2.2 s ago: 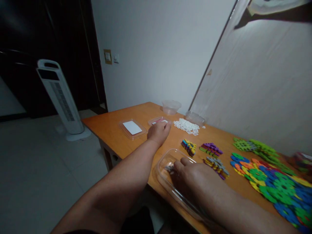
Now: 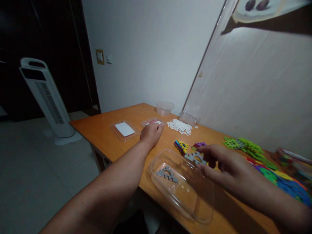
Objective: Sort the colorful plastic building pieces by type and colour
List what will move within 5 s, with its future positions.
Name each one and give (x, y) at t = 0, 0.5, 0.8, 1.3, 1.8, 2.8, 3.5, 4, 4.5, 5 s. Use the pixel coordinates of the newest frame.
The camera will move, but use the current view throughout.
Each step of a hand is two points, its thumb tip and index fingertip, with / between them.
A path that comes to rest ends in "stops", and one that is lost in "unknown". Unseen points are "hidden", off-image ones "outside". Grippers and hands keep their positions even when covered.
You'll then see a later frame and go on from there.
gray triangular building piece: (196, 159) (167, 169) (165, 171) (165, 171) (165, 171) (165, 171) hidden hidden hidden hidden
yellow triangular building piece: hidden (207, 163) (207, 163) (207, 163) (206, 161) (164, 167) (161, 168) (169, 169) stops
yellow triangular building piece: hidden hidden hidden hidden hidden (205, 165) (205, 165) (205, 165) (205, 162) (212, 157)
right hand: (200, 164)/(196, 154) (173, 177)/(172, 174) (183, 168)/(179, 164) (208, 163)/(208, 156) (206, 166)/(210, 167) (170, 176)/(171, 172) (165, 171)/(168, 171) (205, 155)/(203, 155) (206, 165)/(205, 160) (212, 161)/(212, 156)

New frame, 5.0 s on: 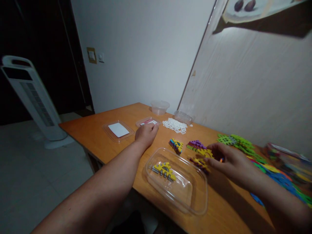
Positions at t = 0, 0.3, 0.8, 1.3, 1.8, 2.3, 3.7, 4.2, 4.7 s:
yellow triangular building piece: (205, 154) (190, 166) (174, 187) (172, 188) (172, 188) (168, 185) (179, 191) hidden hidden
yellow triangular building piece: (199, 162) (199, 162) (199, 162) (199, 162) (199, 162) (199, 162) (199, 156) (176, 187) (178, 192)
right hand: (206, 158)/(206, 154) (192, 174)/(194, 172) (185, 192)/(187, 191) (186, 195)/(183, 190) (181, 179)/(180, 183) (173, 177)/(177, 181) (203, 161)/(204, 162) (187, 191)/(187, 190) (191, 182)/(192, 188)

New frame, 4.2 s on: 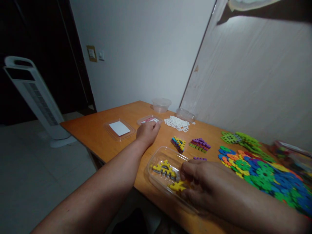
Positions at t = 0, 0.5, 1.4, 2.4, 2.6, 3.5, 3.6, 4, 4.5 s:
purple triangular building piece: (200, 159) (202, 157) (204, 156) (182, 192) stops
yellow triangular building piece: (178, 142) (178, 142) (178, 142) (178, 142) (178, 142) (180, 136) (175, 143) (163, 167) (166, 168)
right hand: (190, 191)/(190, 190) (194, 182)/(196, 188) (205, 159)/(207, 161) (196, 166)/(194, 169) (195, 149)/(192, 151) (180, 141)/(181, 142) (179, 150)/(177, 146) (172, 171)/(173, 172) (196, 137)/(194, 137)

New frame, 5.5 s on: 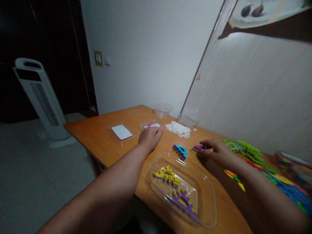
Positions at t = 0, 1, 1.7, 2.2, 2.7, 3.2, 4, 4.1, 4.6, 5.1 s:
purple triangular building piece: (200, 148) (185, 202) (185, 202) (185, 202) (185, 202) (185, 202) (185, 202) (185, 202) hidden hidden
dark purple triangular building piece: hidden (200, 149) (200, 149) (201, 144) (167, 172) stops
orange triangular building piece: hidden hidden hidden (198, 151) (198, 151) (198, 151) (201, 146) (201, 145) (185, 193) (187, 201)
right hand: (202, 149)/(199, 145) (192, 187)/(187, 189) (201, 150)/(199, 143) (202, 147)/(200, 143) (175, 177)/(175, 180) (199, 146)/(197, 146) (203, 148)/(202, 143) (204, 150)/(201, 142) (194, 202)/(187, 198) (207, 148)/(204, 146)

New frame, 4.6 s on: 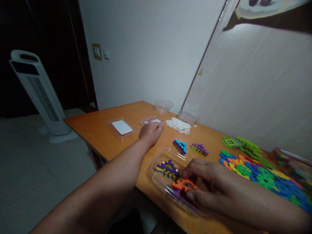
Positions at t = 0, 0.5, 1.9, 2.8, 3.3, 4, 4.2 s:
orange triangular building piece: (185, 185) (186, 194) stops
purple triangular building piece: (199, 148) (199, 148) (166, 165) (169, 167) (169, 167) hidden hidden
light blue triangular building piece: (180, 144) (180, 144) (180, 144) (180, 144) (177, 149) (169, 165) (169, 165)
right hand: (193, 194)/(186, 190) (207, 143)/(204, 142) (174, 171)/(176, 173) (181, 147)/(181, 142) (182, 153)/(179, 150) (205, 138)/(203, 134) (205, 146)/(202, 141)

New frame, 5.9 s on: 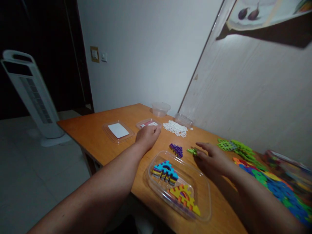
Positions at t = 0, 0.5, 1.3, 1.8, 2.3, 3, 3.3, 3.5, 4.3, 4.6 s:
lime green triangular building piece: (193, 151) (193, 152) (185, 197) stops
lime green triangular building piece: hidden hidden (192, 153) (192, 152) (196, 145) (167, 167) stops
dark purple triangular building piece: (176, 149) (176, 149) (176, 149) (176, 149) (176, 149) (176, 149) (176, 149) (176, 149) (179, 147) (173, 158)
right hand: (199, 152)/(196, 145) (197, 154)/(195, 148) (199, 162)/(194, 158) (196, 157)/(192, 148) (198, 149)/(196, 144) (176, 163)/(172, 155) (196, 157)/(193, 154) (199, 152)/(196, 149) (185, 147)/(184, 149) (180, 162)/(179, 161)

